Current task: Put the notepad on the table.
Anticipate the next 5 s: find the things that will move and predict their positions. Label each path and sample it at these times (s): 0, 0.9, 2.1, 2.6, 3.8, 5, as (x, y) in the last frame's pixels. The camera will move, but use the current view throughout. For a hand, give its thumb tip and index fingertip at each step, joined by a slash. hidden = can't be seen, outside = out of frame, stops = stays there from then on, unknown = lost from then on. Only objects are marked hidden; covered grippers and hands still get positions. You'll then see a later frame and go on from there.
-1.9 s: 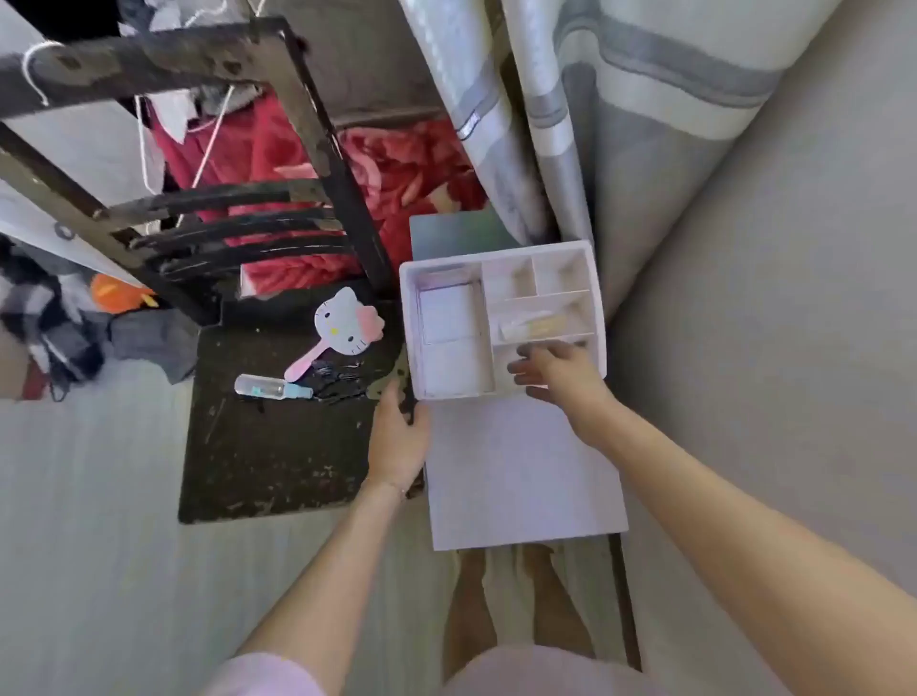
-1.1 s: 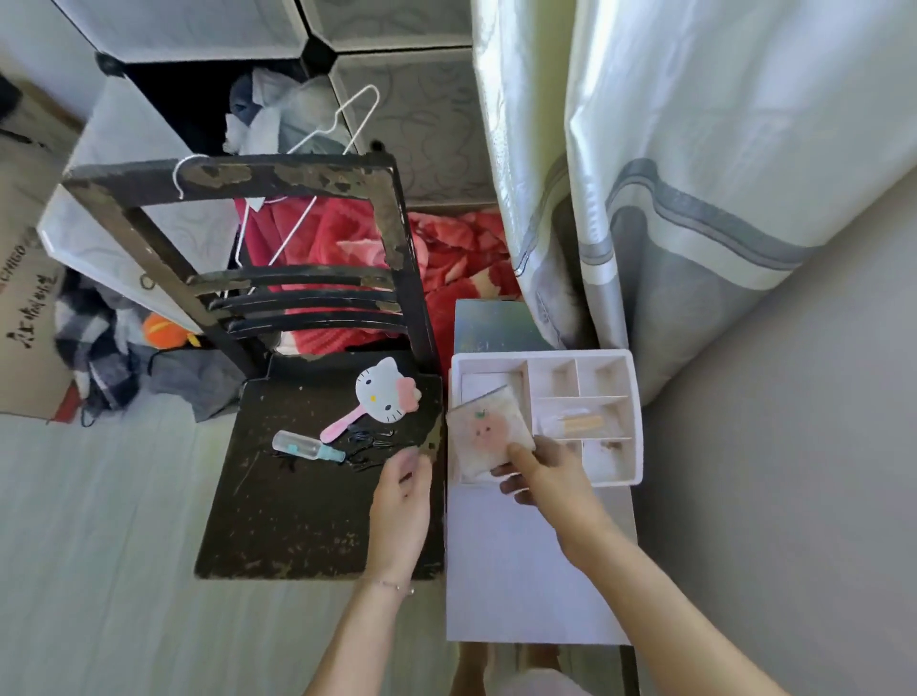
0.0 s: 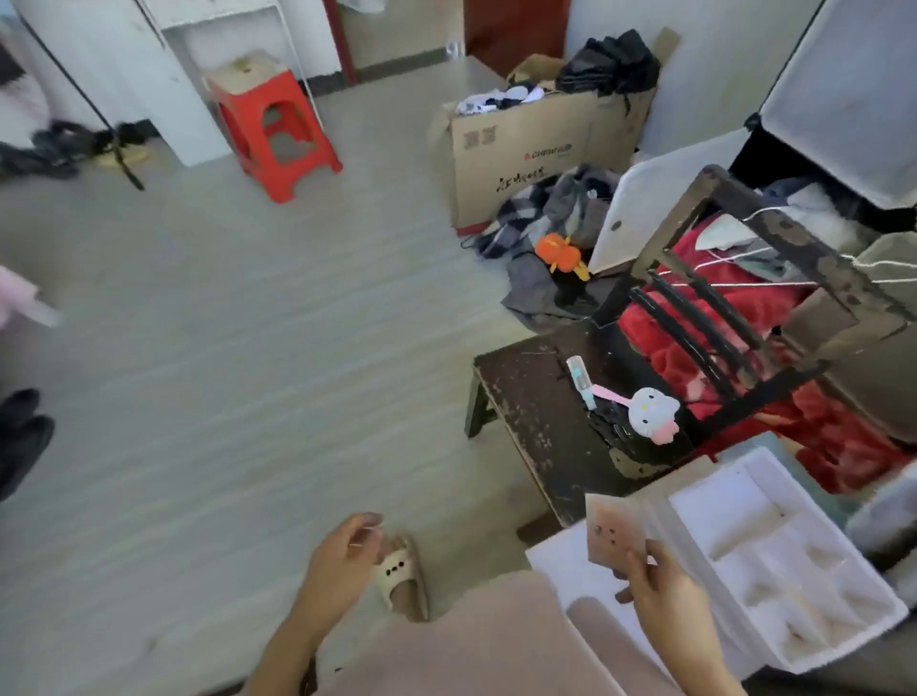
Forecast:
small pink-covered notepad: (615, 532) (309, 308) (192, 108) (191, 65) (149, 13) outside
left hand: (375, 530)/(384, 523) (174, 384)/(186, 380) (87, 151)/(97, 155) (92, 97)/(98, 98) (69, 24)/(76, 27) outside
right hand: (628, 546)/(626, 539) (328, 316)/(322, 314) (202, 111)/(197, 110) (196, 64)/(198, 69) (150, 10)/(155, 17) outside

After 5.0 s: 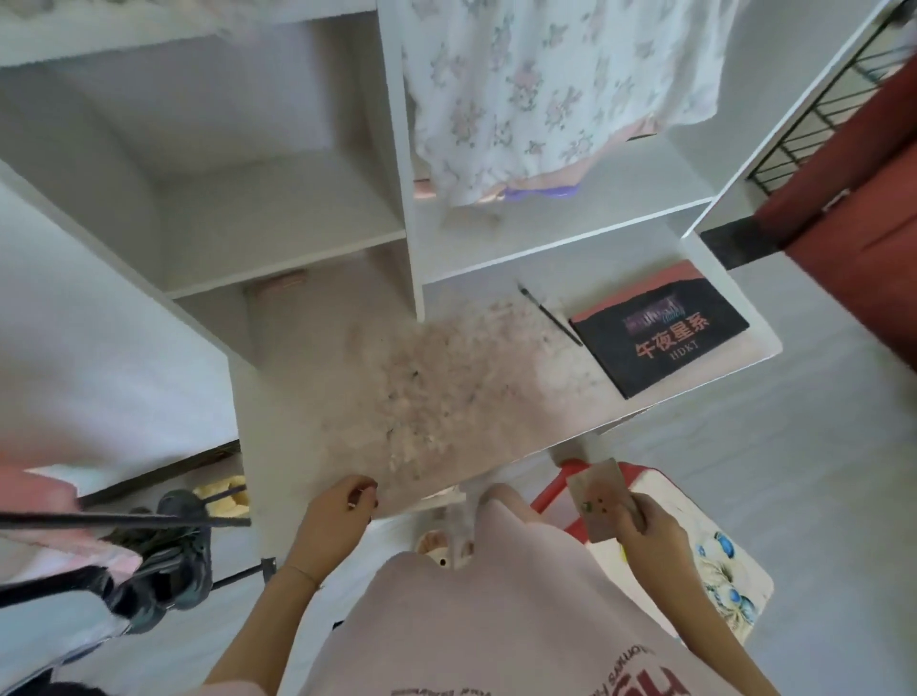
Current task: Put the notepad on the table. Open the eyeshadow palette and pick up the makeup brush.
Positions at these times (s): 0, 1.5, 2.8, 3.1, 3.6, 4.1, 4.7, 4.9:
small pink-covered notepad: (603, 499) (545, 298) (528, 346) (513, 344) (535, 348) stops
black eyeshadow palette: (661, 329) (661, 329) (661, 329) (661, 329) (669, 328) (682, 329) (695, 339) (686, 350)
left hand: (370, 489)/(382, 487) (508, 328)/(468, 312) (500, 331)/(508, 330) (489, 330)/(480, 326) (606, 355)/(592, 334) (611, 348)/(600, 328) (622, 351)/(601, 321) (627, 353)/(599, 314)
right hand: (619, 505)/(613, 520) (552, 288)/(545, 282) (573, 318)/(567, 311) (575, 315)/(570, 312) (646, 386)/(612, 334) (645, 371)/(613, 331) (649, 273)/(635, 270) (615, 266)/(604, 260)

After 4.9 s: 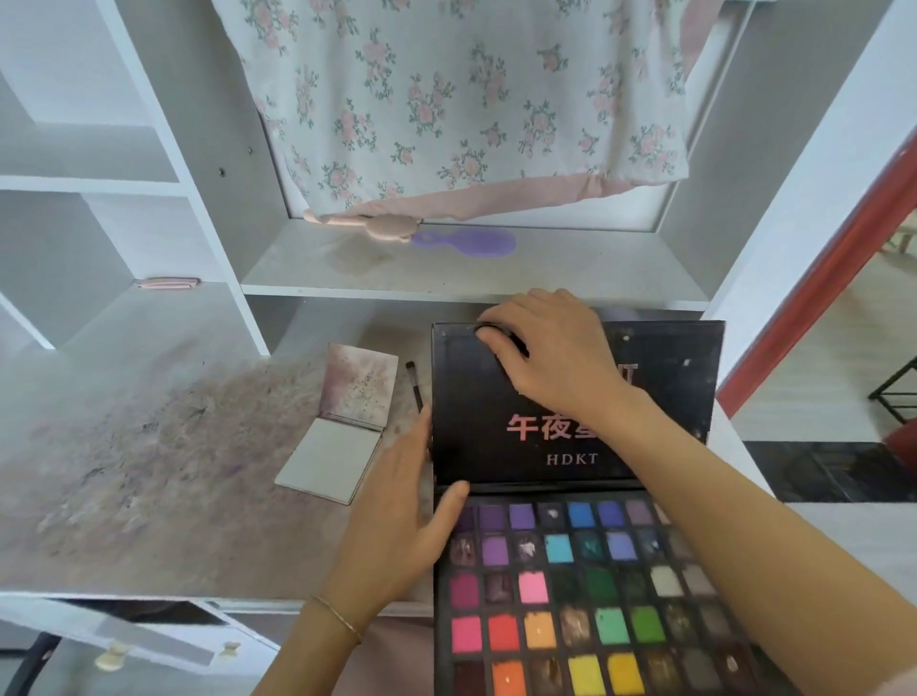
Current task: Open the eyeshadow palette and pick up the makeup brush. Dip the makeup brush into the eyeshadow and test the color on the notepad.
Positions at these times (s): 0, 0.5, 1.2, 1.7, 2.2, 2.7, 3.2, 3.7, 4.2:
small pink-covered notepad: (347, 423) (347, 423) (356, 390) (358, 428) (302, 411) (308, 412) (366, 429) (382, 436) (382, 439)
black eyeshadow palette: (580, 509) (574, 509) (551, 444) (551, 444) (551, 444) (551, 444) (554, 449) (543, 421) (547, 418)
thin black makeup brush: (418, 397) (418, 397) (418, 397) (400, 381) (372, 386) (426, 362) (498, 382) (495, 345) (494, 353)
left hand: (473, 479)/(443, 394) (456, 475)/(447, 425) (374, 424)/(377, 399) (337, 389)/(338, 368) (264, 379)/(271, 376) (269, 380)/(277, 377) (333, 389)/(342, 390) (353, 394)/(361, 401) (350, 397)/(360, 400)
right hand: (481, 326)/(478, 322) (475, 440)/(484, 390) (399, 400)/(403, 387) (402, 392)/(406, 380) (385, 393)/(382, 378) (434, 374)/(426, 364) (501, 390)/(496, 369) (496, 353)/(481, 333) (474, 365)/(460, 361)

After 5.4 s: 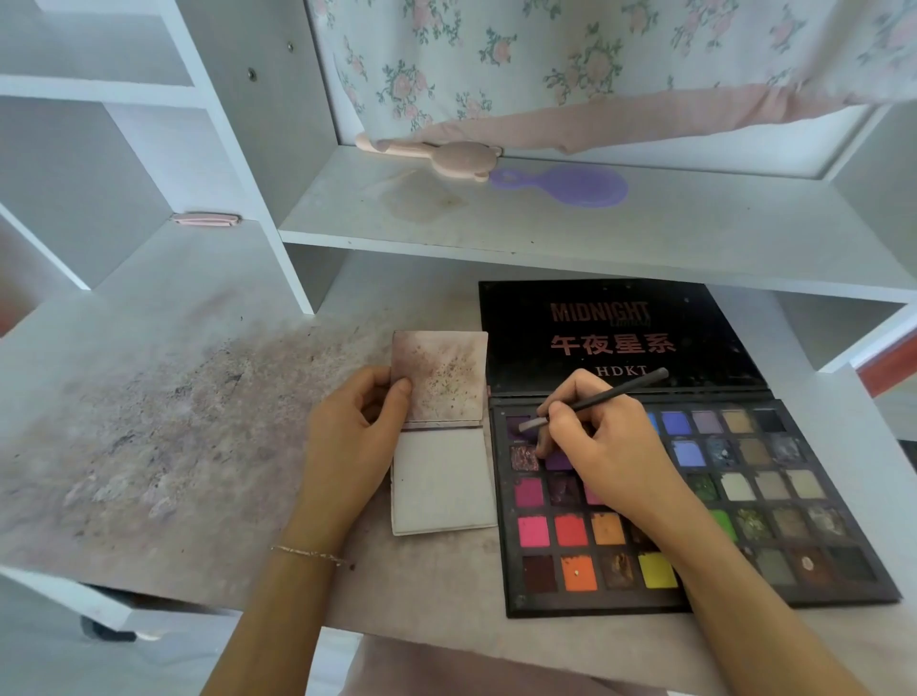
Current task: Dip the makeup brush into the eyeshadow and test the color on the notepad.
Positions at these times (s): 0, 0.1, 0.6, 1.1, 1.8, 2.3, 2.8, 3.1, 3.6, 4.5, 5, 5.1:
thin black makeup brush: (595, 400) (597, 396) (560, 386) (487, 408) (472, 415) (472, 415) (471, 415) (476, 410) (632, 389) (638, 405) (615, 390) (575, 396)
right hand: (546, 400)/(542, 416) (548, 399)/(542, 413) (509, 388)/(508, 395) (449, 403)/(455, 417) (437, 414)/(445, 426) (436, 413)/(444, 425) (435, 414)/(442, 425) (444, 405)/(449, 417) (583, 382)/(565, 382) (588, 395)/(585, 412) (568, 384)/(564, 386) (528, 395)/(530, 403)

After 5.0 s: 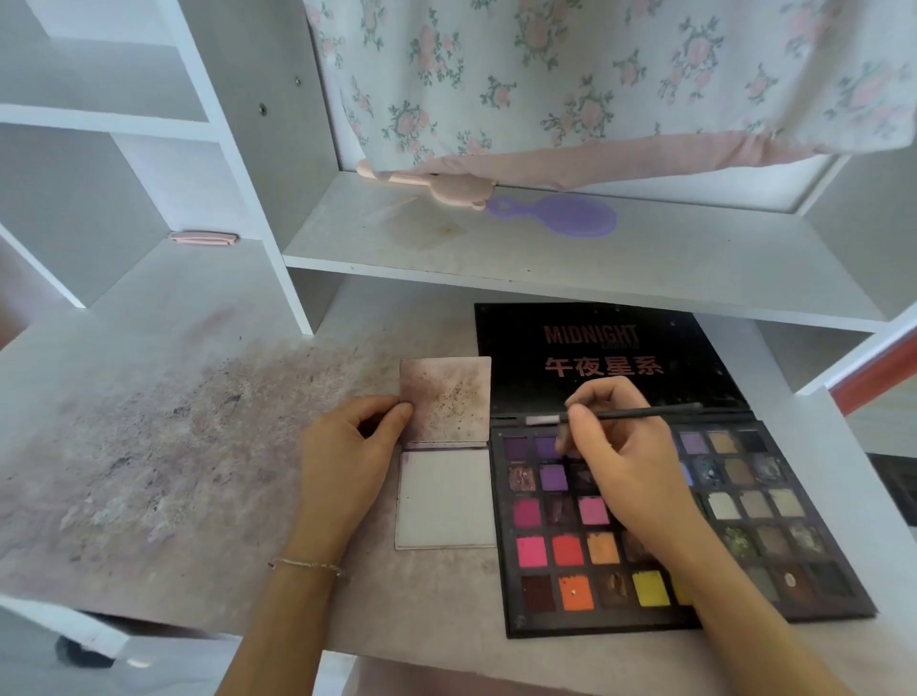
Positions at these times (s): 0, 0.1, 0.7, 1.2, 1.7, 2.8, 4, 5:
thin black makeup brush: (609, 415) (571, 420) (485, 441) (483, 447) (481, 444) (498, 430) (660, 445) (529, 427)
right hand: (564, 408)/(560, 411) (526, 418)/(528, 427) (445, 439)/(450, 450) (445, 444)/(449, 456) (445, 443)/(448, 454) (462, 425)/(454, 428) (612, 435)/(610, 443) (490, 424)/(490, 430)

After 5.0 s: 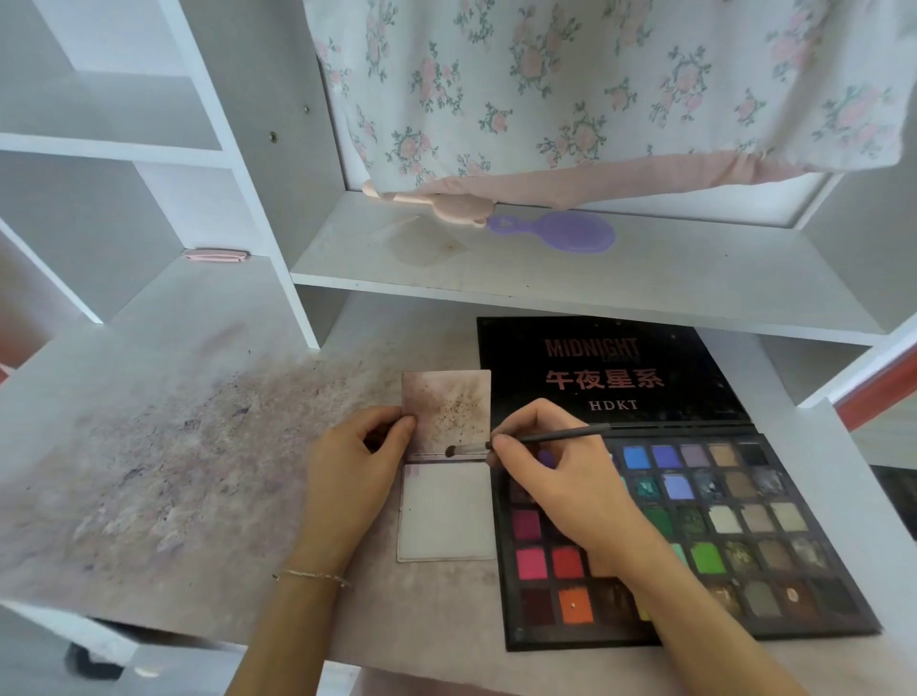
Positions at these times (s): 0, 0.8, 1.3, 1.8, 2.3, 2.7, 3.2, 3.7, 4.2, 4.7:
small pink-covered notepad: (446, 464) (447, 463) (447, 463) (446, 463) (446, 464) (448, 464) (446, 459) (451, 423) stops
thin black makeup brush: (527, 439) (493, 451) (493, 456) (491, 453) (493, 449) (538, 432) (742, 443) (758, 481) (678, 412) (670, 414)
left hand: (407, 417)/(419, 416) (406, 414)/(417, 412) (406, 414)/(416, 411) (406, 414)/(414, 409) (406, 415)/(416, 412) (408, 416)/(421, 416) (412, 404)/(426, 399) (425, 361)/(437, 368) (420, 356)/(439, 372) (419, 357)/(445, 365)
right hand: (489, 437)/(489, 442) (462, 450)/(459, 455) (461, 454)/(458, 460) (461, 452)/(458, 456) (463, 446)/(458, 450) (505, 424)/(477, 419) (686, 433)/(676, 434) (697, 456)/(686, 454) (633, 408)/(629, 411) (625, 410)/(622, 415)

